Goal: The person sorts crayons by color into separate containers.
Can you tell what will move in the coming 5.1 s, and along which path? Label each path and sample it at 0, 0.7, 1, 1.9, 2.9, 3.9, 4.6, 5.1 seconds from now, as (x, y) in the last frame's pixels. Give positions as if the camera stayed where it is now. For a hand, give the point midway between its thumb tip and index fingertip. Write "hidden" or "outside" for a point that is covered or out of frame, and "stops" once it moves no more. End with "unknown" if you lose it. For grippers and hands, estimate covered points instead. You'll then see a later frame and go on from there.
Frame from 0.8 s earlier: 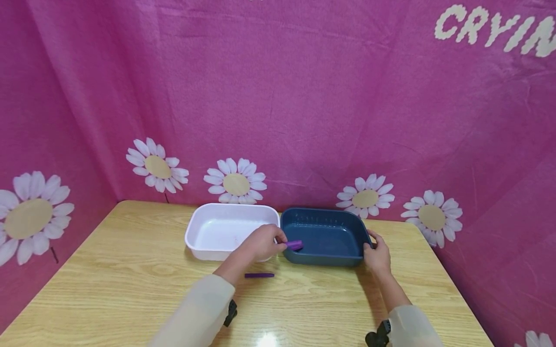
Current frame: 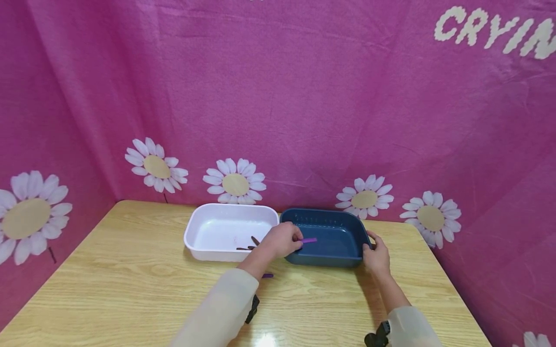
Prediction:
purple crayon: (304, 241) (304, 249) stops
left hand: (305, 240) (310, 245) (310, 245) (301, 250) (290, 260) (273, 270) (262, 273) (257, 274)

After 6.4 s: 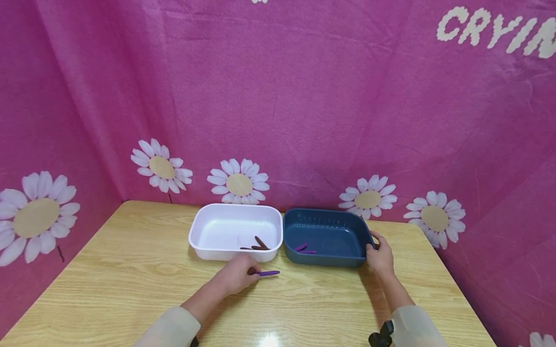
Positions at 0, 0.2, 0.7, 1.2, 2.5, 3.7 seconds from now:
purple crayon: (265, 274) (267, 273) (276, 269) (287, 262) (306, 246) (318, 248)
left hand: (264, 272) (266, 271) (274, 267) (283, 261) (303, 244) (314, 245)

